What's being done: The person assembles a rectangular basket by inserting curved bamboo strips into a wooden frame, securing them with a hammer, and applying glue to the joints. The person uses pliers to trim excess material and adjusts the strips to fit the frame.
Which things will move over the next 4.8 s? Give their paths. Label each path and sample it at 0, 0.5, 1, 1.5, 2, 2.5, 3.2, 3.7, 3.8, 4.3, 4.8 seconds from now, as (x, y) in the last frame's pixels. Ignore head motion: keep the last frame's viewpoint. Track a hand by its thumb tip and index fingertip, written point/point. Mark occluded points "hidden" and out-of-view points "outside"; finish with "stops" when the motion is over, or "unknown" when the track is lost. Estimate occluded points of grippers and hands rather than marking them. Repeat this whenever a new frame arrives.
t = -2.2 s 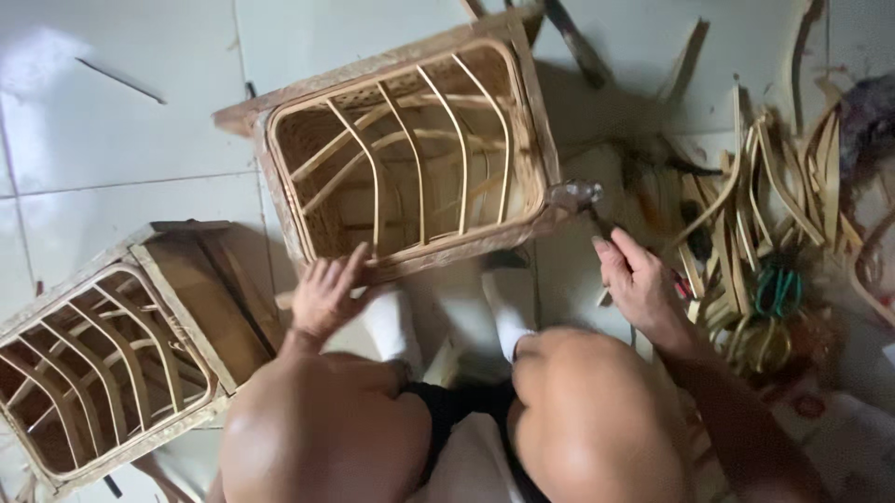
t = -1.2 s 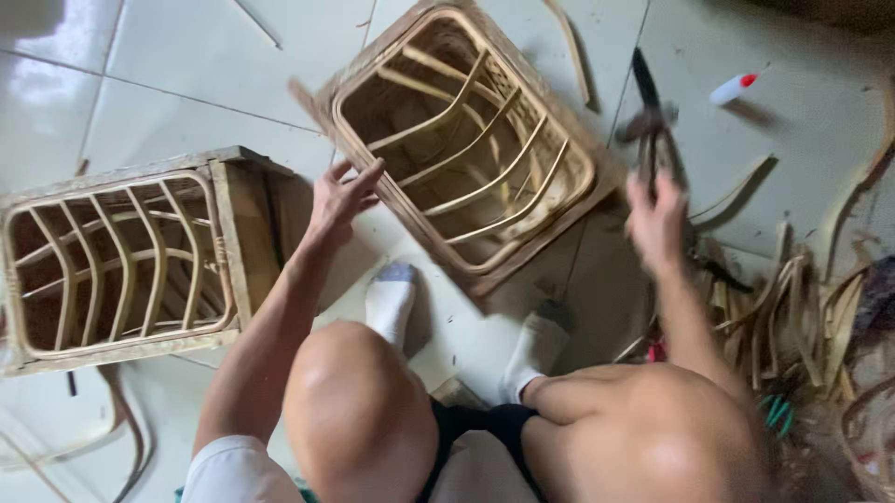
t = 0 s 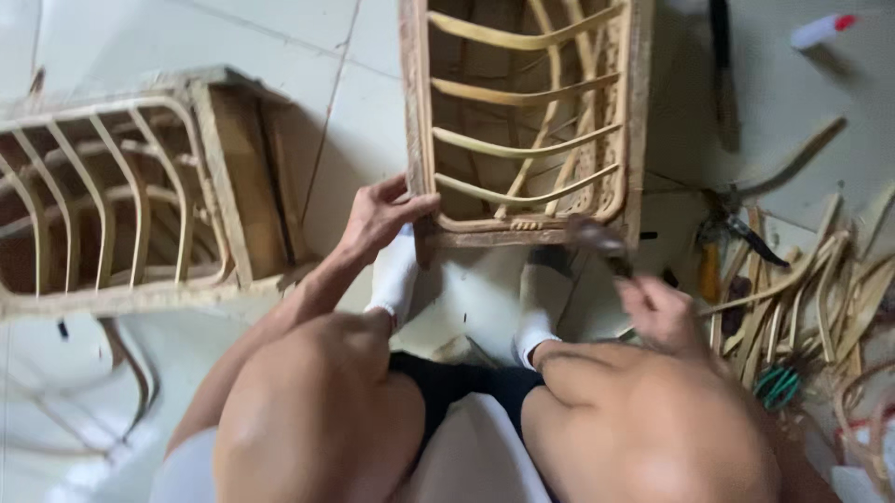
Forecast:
woven basket in wooden frame: (526, 91) (523, 86) (531, 90) (524, 86) (522, 89) (515, 106) (519, 108) (522, 110) (527, 111) (550, 127) (524, 134)
hammer: (618, 263) (661, 245) (476, 248) (420, 74) (419, 11) outside (651, 3) (664, 311) (645, 332) (608, 344) (608, 344)
left hand: (431, 202)/(425, 177) (430, 199)/(425, 175) (363, 161)/(411, 174) (404, 188)/(406, 171) (419, 189)/(407, 153) (456, 256)/(448, 216) (459, 276)/(468, 242) (466, 284)/(469, 245) (467, 290)/(472, 245) (430, 94)/(426, 67) (421, 0)/outside
right hand: (630, 290)/(628, 268) (665, 275)/(672, 261) (497, 270)/(480, 235) (440, 90)/(435, 77) (431, 13)/(438, 22) outside (673, 33)/(651, 56) (665, 330)/(659, 318) (644, 358)/(651, 344) (606, 365)/(638, 345) (619, 289)/(632, 291)

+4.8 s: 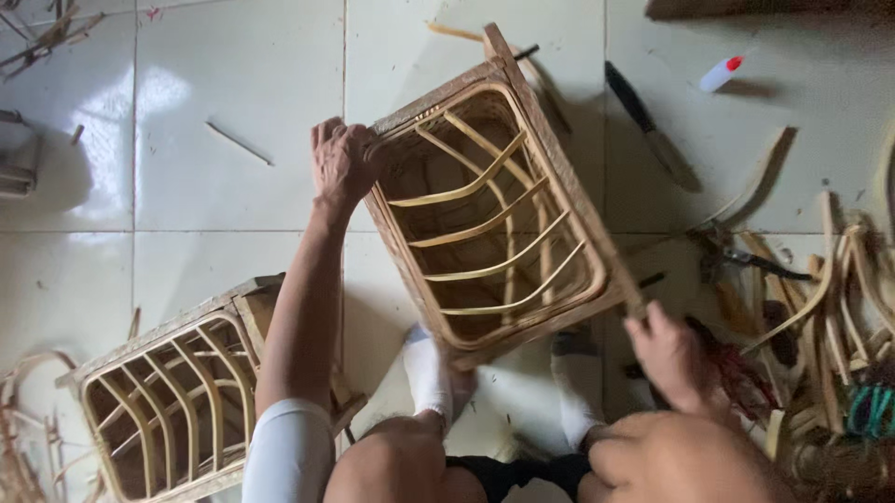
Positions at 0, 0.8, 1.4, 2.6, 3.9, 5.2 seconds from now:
woven basket in wooden frame: (489, 212) (534, 227) (510, 201) (499, 212) (473, 196) (488, 201)
glue bottle with red cap: (720, 73) (720, 73) (720, 73) (721, 61) (519, 141) (591, 128)
left hand: (382, 148)/(368, 141) (381, 179)/(350, 144) (409, 156)/(390, 136) (433, 323)/(418, 292) (429, 315)/(429, 281) (444, 321)/(435, 283)
right hand: (634, 315)/(648, 313) (662, 108)/(653, 94) (653, 133)/(650, 107) (694, 61)/(715, 49) (503, 147)/(499, 122) (576, 131)/(580, 104)

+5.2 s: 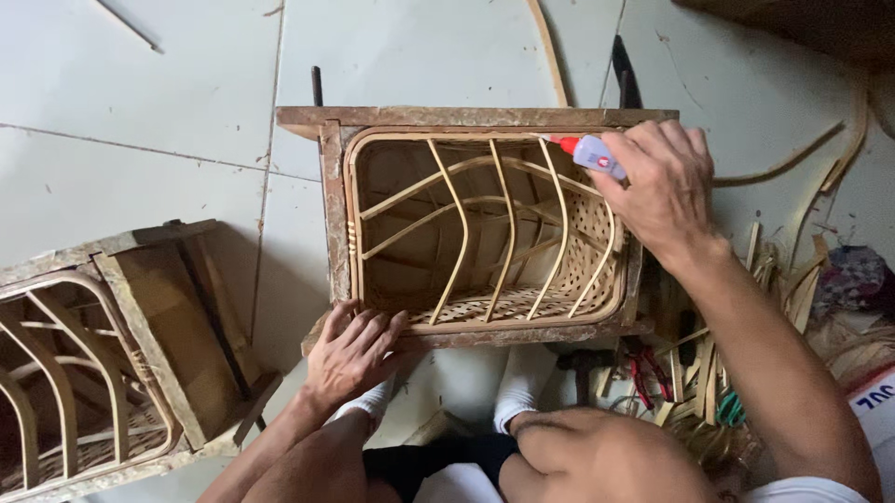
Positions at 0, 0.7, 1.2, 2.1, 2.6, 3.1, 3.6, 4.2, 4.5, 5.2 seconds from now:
woven basket in wooden frame: (485, 231) (487, 231) (481, 224) (476, 219) (476, 224) (479, 221) (477, 224) (483, 223) (473, 206) (473, 204)
glue bottle with red cap: (592, 152) (647, 155) (703, 195) (660, 257) (651, 293) (642, 318) (635, 344) (638, 379) (639, 355) (663, 360)
left hand: (404, 350)/(402, 311) (402, 351)/(405, 311) (405, 345)/(405, 308) (405, 341)/(402, 307) (410, 344)/(404, 310) (410, 344)/(405, 312) (412, 342)/(405, 313) (376, 334)/(352, 304) (346, 320)/(320, 294) (344, 311)/(322, 286)
right hand: (592, 168)/(608, 141) (643, 167)/(663, 148) (675, 215)/(693, 201) (656, 256)/(633, 261) (647, 289)/(628, 294) (635, 314)/(623, 320) (630, 336)/(615, 335) (614, 380)/(627, 357) (623, 359)/(643, 330) (652, 357)/(663, 334)

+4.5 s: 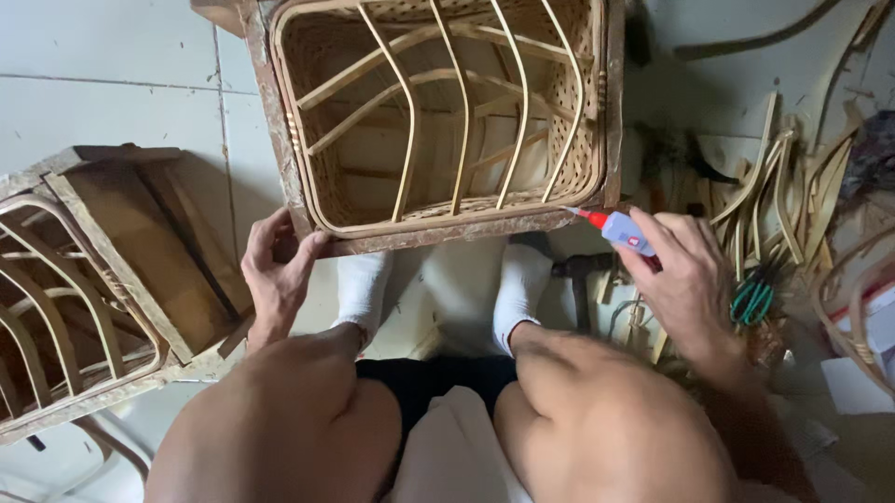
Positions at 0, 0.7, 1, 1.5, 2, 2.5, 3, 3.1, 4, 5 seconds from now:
woven basket in wooden frame: (441, 101) (444, 102) (453, 101) (462, 100) (465, 98) (471, 98) (458, 99) (459, 100) (442, 104) (440, 92)
glue bottle with red cap: (622, 231) (644, 228) (600, 227) (573, 231) (555, 233) (499, 228) (461, 233) (454, 233) (425, 235) (343, 143)
left hand: (320, 233)/(291, 210) (319, 226)/(296, 205) (321, 223)/(298, 200) (326, 221)/(303, 197) (331, 221)/(309, 200) (311, 210)/(306, 198) (295, 210)/(299, 203) (294, 210)/(298, 203) (292, 210)/(296, 202) (297, 208)/(304, 209)
right hand: (616, 249)/(634, 212) (645, 240)/(654, 210) (605, 241)/(612, 210) (576, 243)/(583, 214) (557, 245)/(560, 216) (505, 242)/(506, 214) (467, 252)/(469, 221) (458, 245)/(462, 221) (424, 246)/(436, 221) (356, 125)/(335, 115)

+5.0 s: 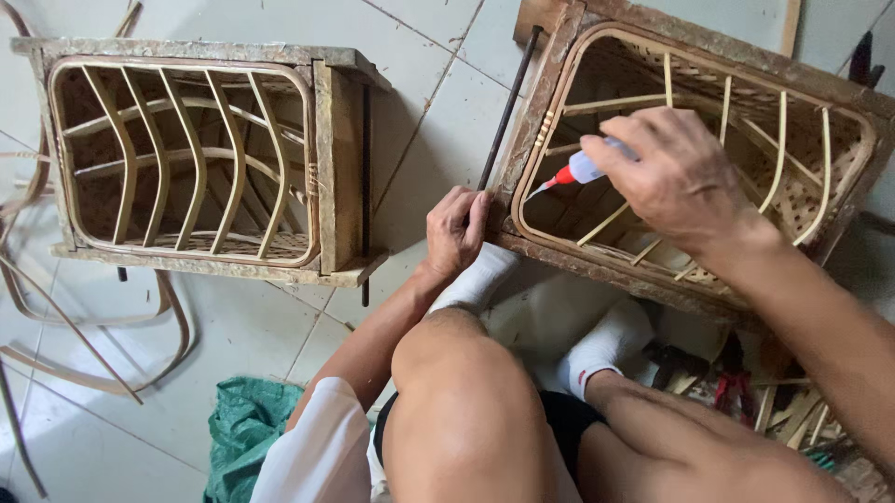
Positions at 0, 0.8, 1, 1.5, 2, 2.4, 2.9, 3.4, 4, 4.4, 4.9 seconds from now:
woven basket in wooden frame: (688, 161) (691, 161) (688, 162) (687, 165) (688, 162) (684, 171) (688, 171) (685, 172) (688, 172) (681, 172) (682, 177)
glue bottle with red cap: (585, 166) (594, 101) (592, 97) (614, 59) (614, 33) outside (694, 55) (671, 44) (735, 78) (779, 83) (797, 98)
right hand: (609, 157)/(595, 139) (613, 81)/(604, 71) (617, 72)/(600, 69) (639, 35)/(623, 31) (647, 7)/(630, 4) outside (690, 78)/(715, 49) (682, 60)/(702, 36) (725, 92)/(747, 73) (767, 101)/(798, 72) (794, 111)/(821, 95)

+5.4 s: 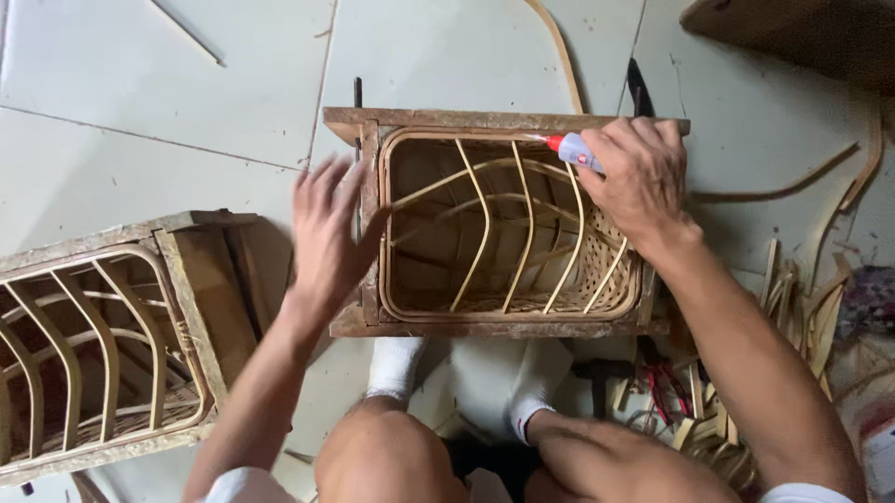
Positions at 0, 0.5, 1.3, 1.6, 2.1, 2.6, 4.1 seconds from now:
woven basket in wooden frame: (510, 226) (501, 222) (499, 226) (498, 224) (493, 227) (480, 229) (484, 231)
glue bottle with red cap: (575, 149) (634, 146) (670, 161) (666, 158) (652, 251) (639, 245) (628, 339)
left hand: (381, 213)/(358, 169) (431, 146)/(416, 105) (441, 148)/(417, 106) (439, 141)/(419, 106) (367, 254)/(343, 220) (353, 291)/(335, 268) (355, 291)/(340, 271)
right hand: (573, 154)/(584, 138) (629, 160)/(647, 141) (664, 172)/(683, 153) (667, 167)/(681, 156) (661, 254)/(644, 253) (649, 243)/(632, 254) (637, 340)/(622, 339)

